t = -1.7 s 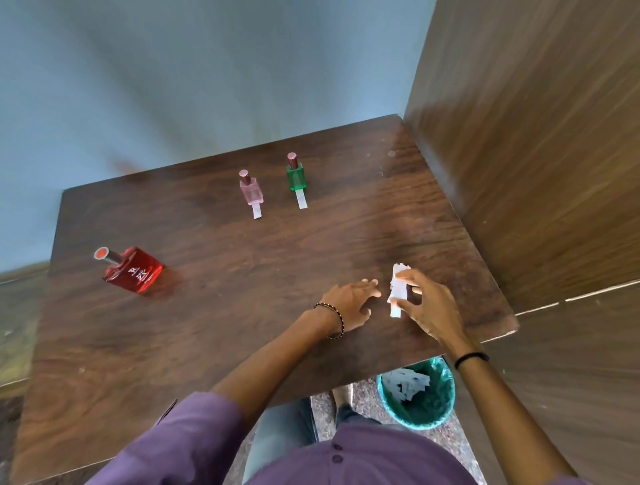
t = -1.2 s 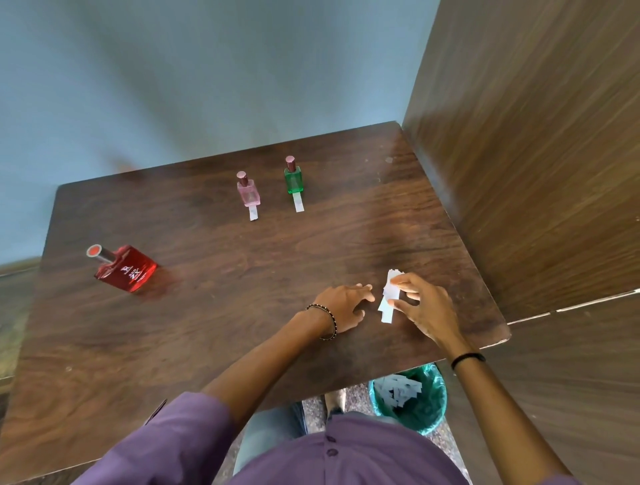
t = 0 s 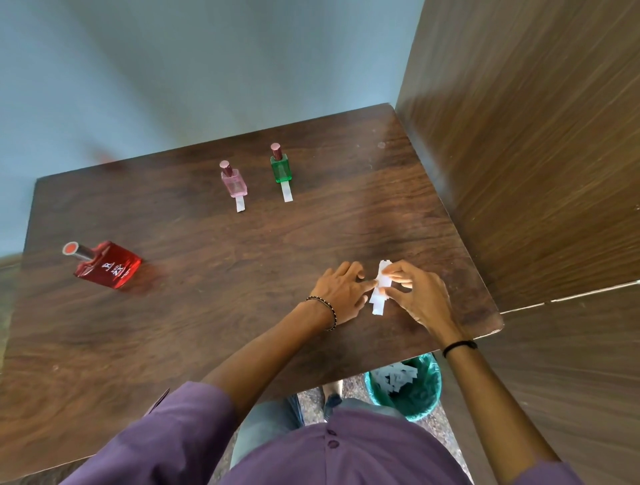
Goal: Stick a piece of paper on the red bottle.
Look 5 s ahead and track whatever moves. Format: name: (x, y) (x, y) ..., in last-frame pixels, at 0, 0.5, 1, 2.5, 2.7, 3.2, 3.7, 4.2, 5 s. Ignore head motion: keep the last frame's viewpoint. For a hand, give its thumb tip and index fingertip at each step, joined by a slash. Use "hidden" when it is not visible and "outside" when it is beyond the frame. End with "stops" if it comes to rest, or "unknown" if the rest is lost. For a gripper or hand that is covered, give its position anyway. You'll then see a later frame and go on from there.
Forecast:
red perfume bottle: (108, 265) (108, 265) (108, 265) (108, 265) (108, 265) (108, 265) (103, 263) (141, 252) (274, 289)
silver cap with red top: (76, 250) (76, 250) (76, 250) (76, 250) (76, 250) (76, 250) (73, 249) (116, 223) (227, 254)
small white paper strip: hidden hidden hidden (338, 270) (302, 267) (212, 264) (193, 280) (196, 287) hidden
left hand: (367, 293)/(376, 275) (365, 294)/(377, 276) (364, 298)/(377, 283) (335, 260)/(340, 267) (300, 259)/(305, 264) (206, 265)/(210, 262) (188, 281)/(182, 275) (190, 288)/(193, 280) (250, 249)/(259, 254)
right hand: (381, 291)/(387, 275) (382, 285)/(386, 273) (395, 282)/(395, 280) (346, 281)/(344, 277) (313, 277)/(310, 272) (224, 260)/(215, 255) (113, 277)/(102, 241) (137, 262)/(143, 244) (254, 288)/(257, 274)

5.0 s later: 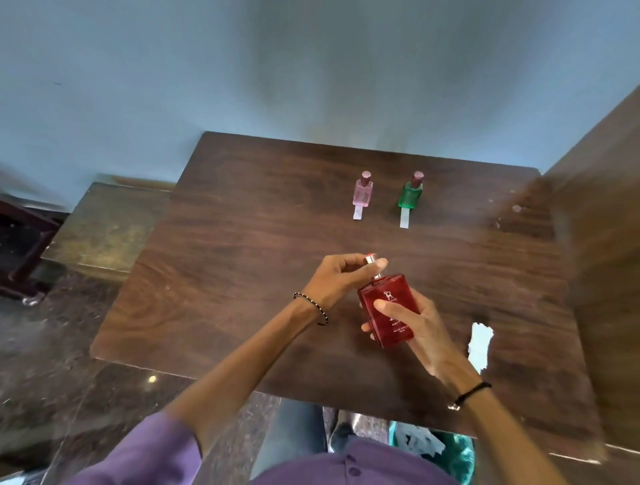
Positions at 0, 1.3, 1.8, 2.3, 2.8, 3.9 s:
red perfume bottle: (390, 310) (424, 294) (432, 295) (431, 303) (458, 312) (444, 279)
silver cap with red top: (373, 263) (420, 255) (432, 248) (396, 223) (411, 245) (434, 243)
small white paper strip: hidden hidden hidden hidden (413, 246) (437, 240)
left hand: (382, 264)/(385, 271) (422, 240)/(420, 261) (429, 232)/(427, 253) (396, 202)/(391, 223) (414, 222)/(405, 240) (432, 226)/(439, 241)
right hand: (374, 302)/(372, 287) (404, 291)/(425, 272) (423, 282)/(417, 265) (414, 291)/(425, 282) (456, 311)/(419, 274) (418, 283)/(445, 233)

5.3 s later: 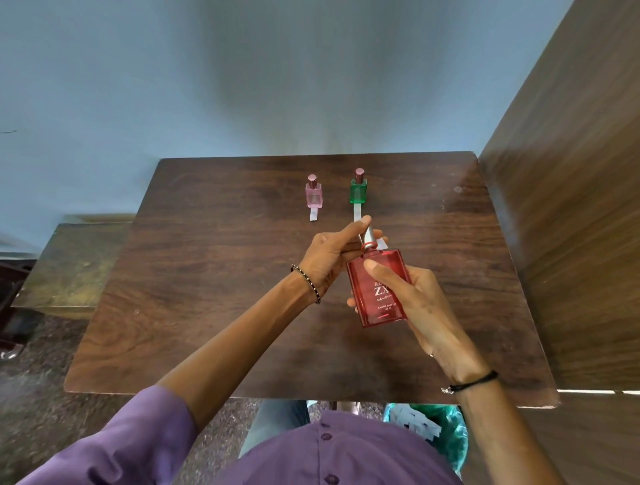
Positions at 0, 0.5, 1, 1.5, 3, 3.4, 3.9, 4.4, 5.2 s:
red perfume bottle: (380, 287) (377, 291) (376, 290) (375, 289) (406, 180) (403, 180) (403, 182) (402, 185) (404, 189)
silver cap with red top: (367, 235) (366, 243) (368, 243) (367, 241) (419, 155) (414, 160) (415, 166) stops
small white paper strip: (381, 244) (380, 245) (379, 246) (378, 247) (395, 222) (399, 208) stops
left hand: (368, 222)/(380, 239) (366, 230)/(371, 252) (371, 231)/(373, 252) (367, 233)/(368, 262) (390, 223)/(382, 214) (395, 210)/(389, 204) (394, 206)/(385, 204) (390, 206)/(381, 204) (411, 297)/(418, 286)
right hand: (368, 262)/(362, 266) (363, 264)/(359, 269) (364, 262)/(362, 268) (365, 260)/(358, 265) (404, 173)/(407, 169) (402, 179)/(403, 169) (404, 184)/(402, 174) (403, 187)/(402, 175) (429, 287)/(437, 277)

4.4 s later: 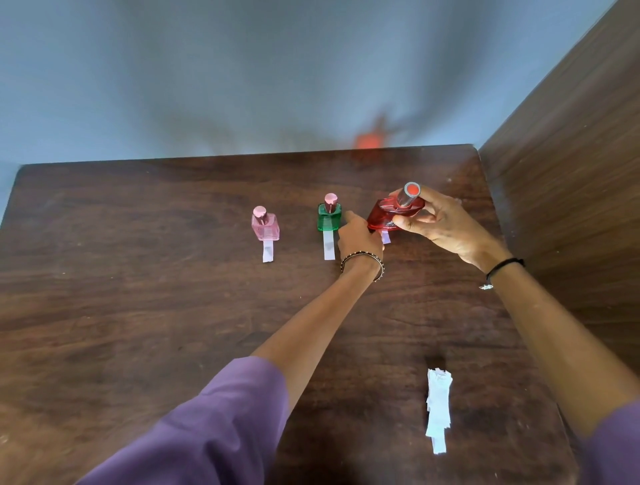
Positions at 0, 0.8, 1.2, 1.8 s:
stack of white paper strips: (438, 406) (438, 406) (446, 431) (504, 430)
left hand: (373, 233)/(360, 228) (407, 374)/(415, 355) (422, 407)/(431, 390) (423, 424)/(435, 401)
right hand: (394, 221)/(391, 198) (429, 357)/(439, 342) (425, 418)/(426, 393) (491, 423)/(483, 407)

